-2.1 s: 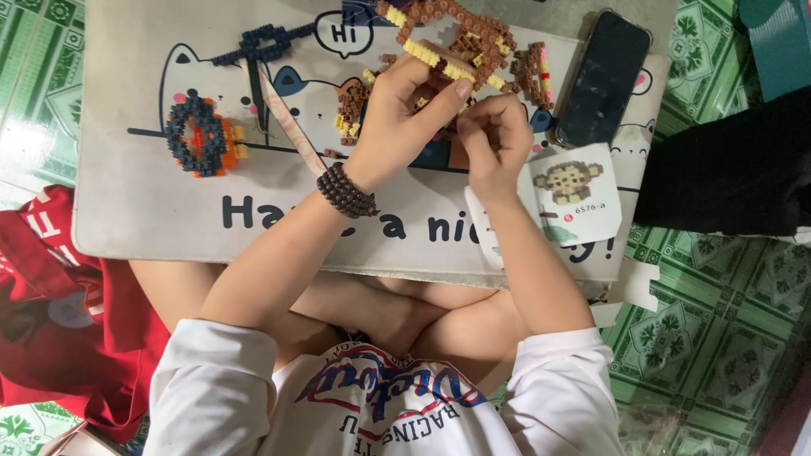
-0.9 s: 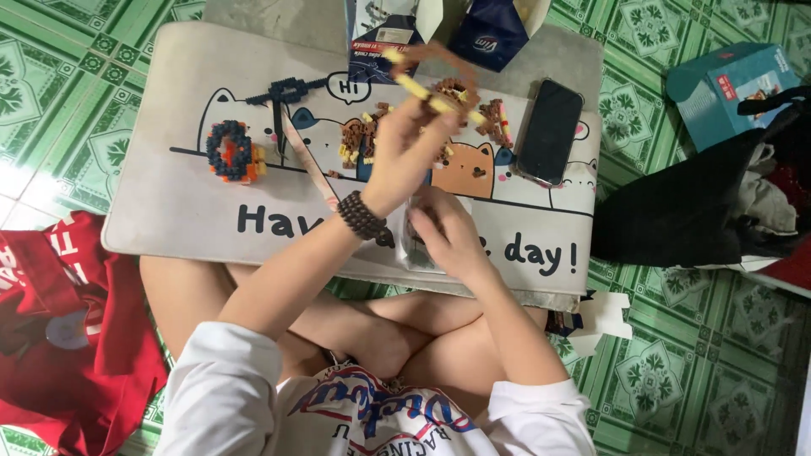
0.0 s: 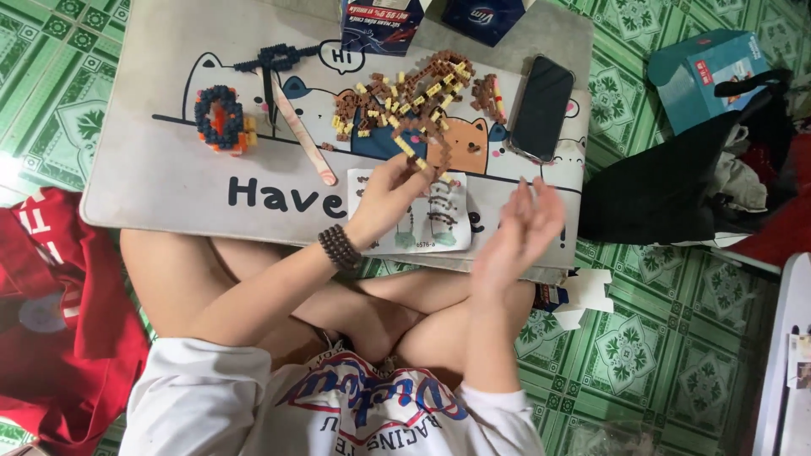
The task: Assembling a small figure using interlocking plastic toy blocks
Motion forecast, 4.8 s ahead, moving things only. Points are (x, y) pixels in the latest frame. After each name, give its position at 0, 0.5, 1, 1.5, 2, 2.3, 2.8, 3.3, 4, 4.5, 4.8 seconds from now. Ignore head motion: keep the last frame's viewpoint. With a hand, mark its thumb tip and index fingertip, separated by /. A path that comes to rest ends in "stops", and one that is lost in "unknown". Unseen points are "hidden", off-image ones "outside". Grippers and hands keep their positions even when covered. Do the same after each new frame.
brown block ring with yellow edge: (419, 143) (490, 74) (475, 62) (467, 63) (465, 62) (461, 60) (472, 56) stops
left hand: (430, 171)/(430, 186) (488, 101)/(477, 124) (460, 76)/(472, 84) (456, 87)/(459, 96) (456, 90)/(458, 99) (453, 89)/(458, 96) (447, 64)/(460, 69) (446, 64)/(466, 67) (460, 78)/(467, 71) (450, 70)/(461, 82) (448, 71)/(466, 73)
right hand: (510, 206)/(550, 188) (506, 79)/(498, 73) (493, 90)/(496, 74) (497, 93)/(503, 72) (485, 95)/(501, 70) (480, 93)/(493, 68) (495, 92)/(506, 70) (504, 92)/(515, 71) (504, 90)/(514, 66) (511, 91)/(512, 68) (512, 94)/(515, 68)

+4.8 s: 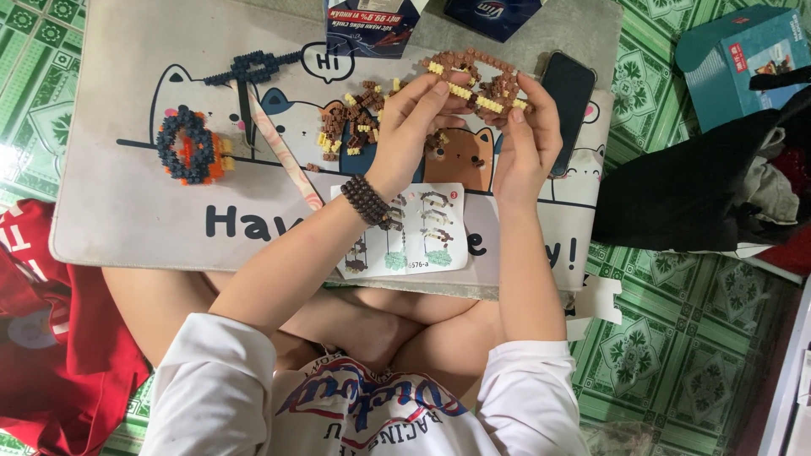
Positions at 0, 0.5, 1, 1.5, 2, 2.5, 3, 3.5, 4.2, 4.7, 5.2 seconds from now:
brown block ring with yellow edge: (476, 82) (482, 79) (487, 81) (493, 86) (569, 101) (557, 109) (563, 108) stops
brown block ring with yellow and black edge: hidden hidden hidden hidden (442, 83) (466, 70) (470, 86) (493, 96) (488, 85) stops
left hand: (445, 86)/(466, 87) (448, 88)/(472, 79) (449, 83)/(463, 91) (445, 85)/(464, 85) (418, 90)/(428, 75) (456, 90)/(451, 85) (461, 101)/(463, 62) (452, 98)/(472, 78) (435, 85)/(460, 74) (435, 86)/(460, 72) (457, 102)/(468, 79)
right hand: (519, 111)/(523, 80) (518, 105)/(537, 81) (525, 106)/(536, 82) (542, 105)/(540, 91) (614, 117)/(604, 110) (591, 102)/(586, 95) (473, 121)/(489, 89) (510, 115)/(521, 91) (508, 111)/(529, 75) (518, 120)/(522, 80) (519, 111)/(524, 85)

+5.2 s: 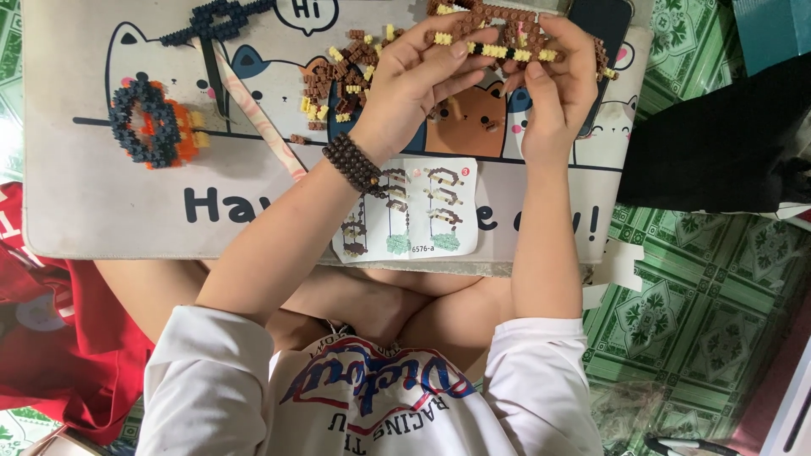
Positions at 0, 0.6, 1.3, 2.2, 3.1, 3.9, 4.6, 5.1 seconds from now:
left hand: (459, 54)/(473, 23) (459, 53)/(472, 28) (461, 51)/(476, 25) (460, 53)/(465, 8) (471, 64)/(458, 5) (465, 56)/outside (468, 56)/(458, 11) (469, 60)/(457, 13)
right hand: (536, 61)/(544, 27) (530, 64)/(540, 29) (525, 66)/(541, 29) (514, 67)/(537, 29) (504, 61)/(538, 31) stops

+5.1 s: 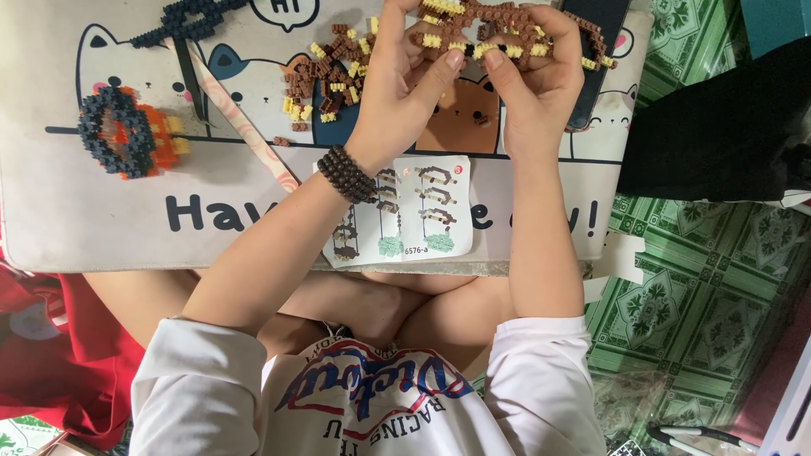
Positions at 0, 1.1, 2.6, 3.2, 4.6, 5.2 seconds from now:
brown block ring with yellow and black edge: (488, 34) (488, 45) (591, 37) (564, 43) (582, 46) (582, 46)
brown block ring with yellow and black edge: hidden hidden (426, 79) hidden (500, 42) (500, 43)
left hand: (456, 53)/(442, 2) (461, 59)/(448, 26) (399, 23)/outside (417, 46)/(409, 42) (437, 40)/(431, 32) (442, 44)/(431, 66)
right hand: (493, 56)/(528, 18) (479, 54)/(538, 5) (625, 45)/(649, 23) (588, 44)/(587, 35) (481, 66)/(500, 41) (470, 75)/(496, 45)

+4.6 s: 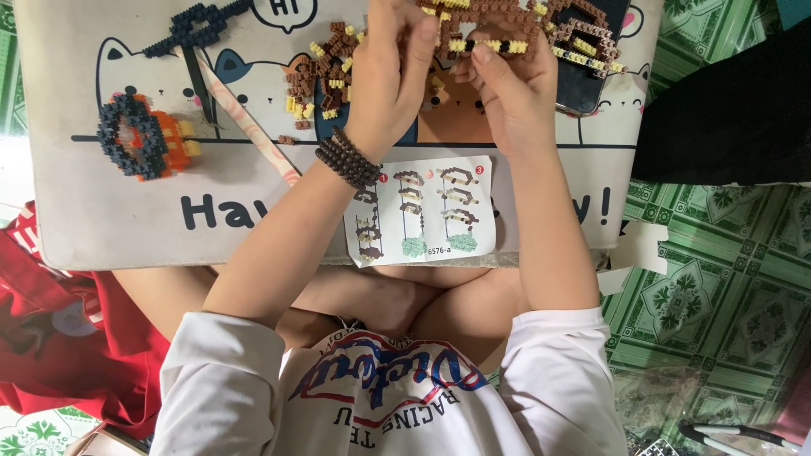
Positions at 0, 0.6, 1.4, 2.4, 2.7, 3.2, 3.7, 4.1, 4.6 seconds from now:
left hand: (428, 27)/(423, 20) (432, 31)/(425, 55) (445, 35)/(443, 42) (458, 38)/(457, 1) (460, 42)/(459, 3) (461, 45)/(460, 2) (457, 41)/outside (454, 42)/outside (450, 39)/outside
right hand: (478, 52)/(496, 24) (468, 61)/(494, 29) (469, 55)/outside (487, 45)/outside (490, 43)/outside (492, 47)/(504, 17) (488, 48)/(501, 17) (491, 48)/(497, 25) (496, 49)/(491, 27)

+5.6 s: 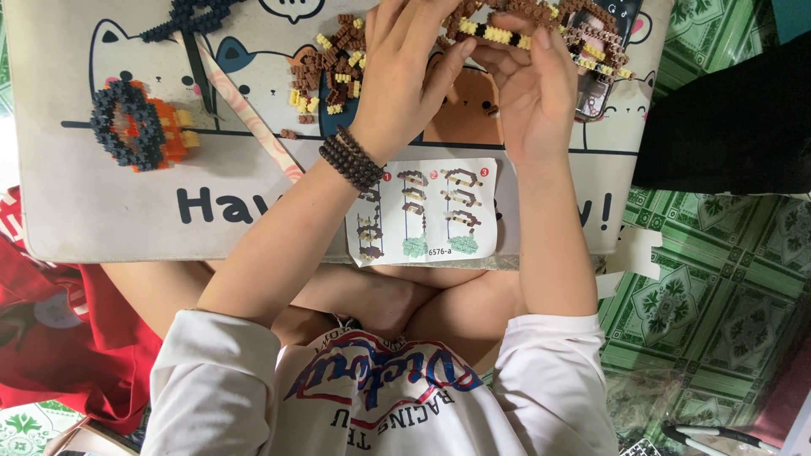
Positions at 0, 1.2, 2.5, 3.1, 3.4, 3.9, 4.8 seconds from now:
brown block ring with yellow and black edge: (501, 19) (587, 13) (538, 18) (532, 23) (537, 16) (537, 15) (535, 26)
left hand: (467, 35)/outside (427, 58)/(441, 59) (464, 57)/(463, 64) (471, 52)/(478, 52) (473, 57)/(486, 41) (475, 59)/(486, 45) (468, 51)/(474, 50)
right hand: (540, 38)/(503, 24) (550, 27)/(562, 16) (501, 46)/(517, 19) (490, 45)/(511, 31) (514, 38)/(518, 39) (511, 42)/(518, 57) (499, 47)/(504, 38)

